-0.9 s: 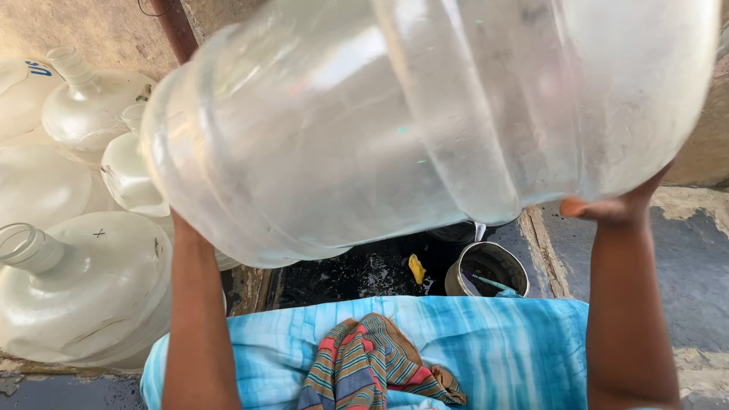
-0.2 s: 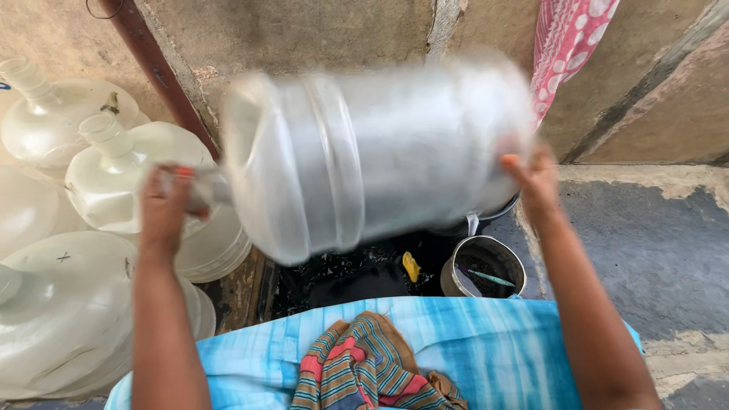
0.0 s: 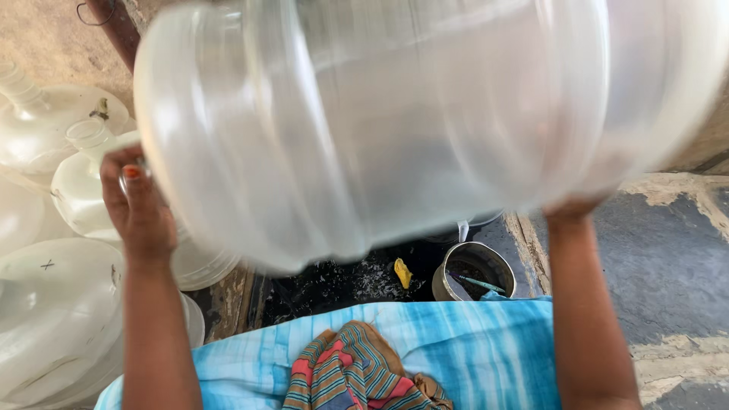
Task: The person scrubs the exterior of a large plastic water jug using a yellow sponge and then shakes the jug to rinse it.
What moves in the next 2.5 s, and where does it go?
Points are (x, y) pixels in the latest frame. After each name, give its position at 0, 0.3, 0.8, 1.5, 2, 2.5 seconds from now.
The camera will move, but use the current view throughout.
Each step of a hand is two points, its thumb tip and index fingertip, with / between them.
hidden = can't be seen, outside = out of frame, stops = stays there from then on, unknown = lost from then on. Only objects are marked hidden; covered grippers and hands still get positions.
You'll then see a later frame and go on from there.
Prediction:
large clear plastic water jug: (410, 114) (368, 153) (357, 150) (357, 241) (375, 128) (369, 245)
left hand: (132, 178)/(140, 173) (144, 184)/(173, 191) (125, 195)/(115, 176) (191, 211)/(207, 244) (135, 203)/(112, 185) (226, 225)/(220, 248)
right hand: (571, 158)/(562, 117) (548, 155)/(512, 142) (526, 167)/(525, 141) (453, 180)/(462, 197) (519, 154)/(506, 134) (456, 180)/(465, 192)

